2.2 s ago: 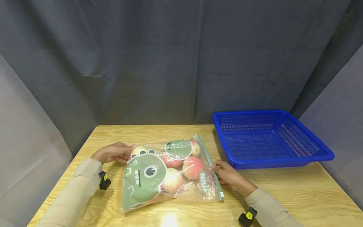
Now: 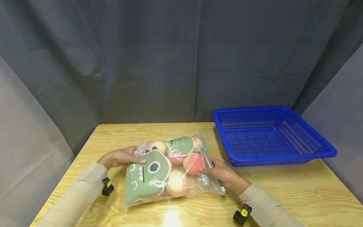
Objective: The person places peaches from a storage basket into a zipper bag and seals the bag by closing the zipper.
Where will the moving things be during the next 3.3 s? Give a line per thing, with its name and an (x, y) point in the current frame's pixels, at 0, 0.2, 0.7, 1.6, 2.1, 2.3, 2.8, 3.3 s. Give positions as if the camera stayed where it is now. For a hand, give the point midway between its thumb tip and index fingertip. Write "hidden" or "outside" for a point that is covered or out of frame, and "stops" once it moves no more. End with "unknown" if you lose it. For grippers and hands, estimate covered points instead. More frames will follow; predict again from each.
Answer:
clear zipper bag of peaches with green cartoon print: (171, 169) (170, 170) (171, 170) (167, 169) (164, 170) (164, 170) (164, 170) (174, 160)
left hand: (153, 155) (150, 159) (139, 151) (131, 161) (133, 168) (143, 159) (147, 161) (158, 161)
right hand: (205, 164) (206, 163) (215, 173) (215, 159) (205, 156) (199, 163) (197, 166) (200, 151)

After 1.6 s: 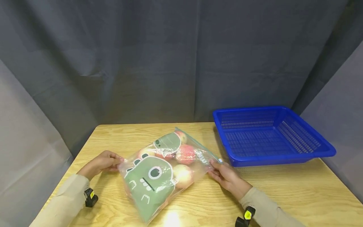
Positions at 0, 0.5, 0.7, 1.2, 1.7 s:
clear zipper bag of peaches with green cartoon print: (167, 170) (164, 170) (164, 170) (164, 170) (174, 160)
left hand: (131, 161) (133, 168) (143, 159) (147, 161) (158, 161)
right hand: (215, 159) (205, 156) (199, 163) (197, 166) (200, 151)

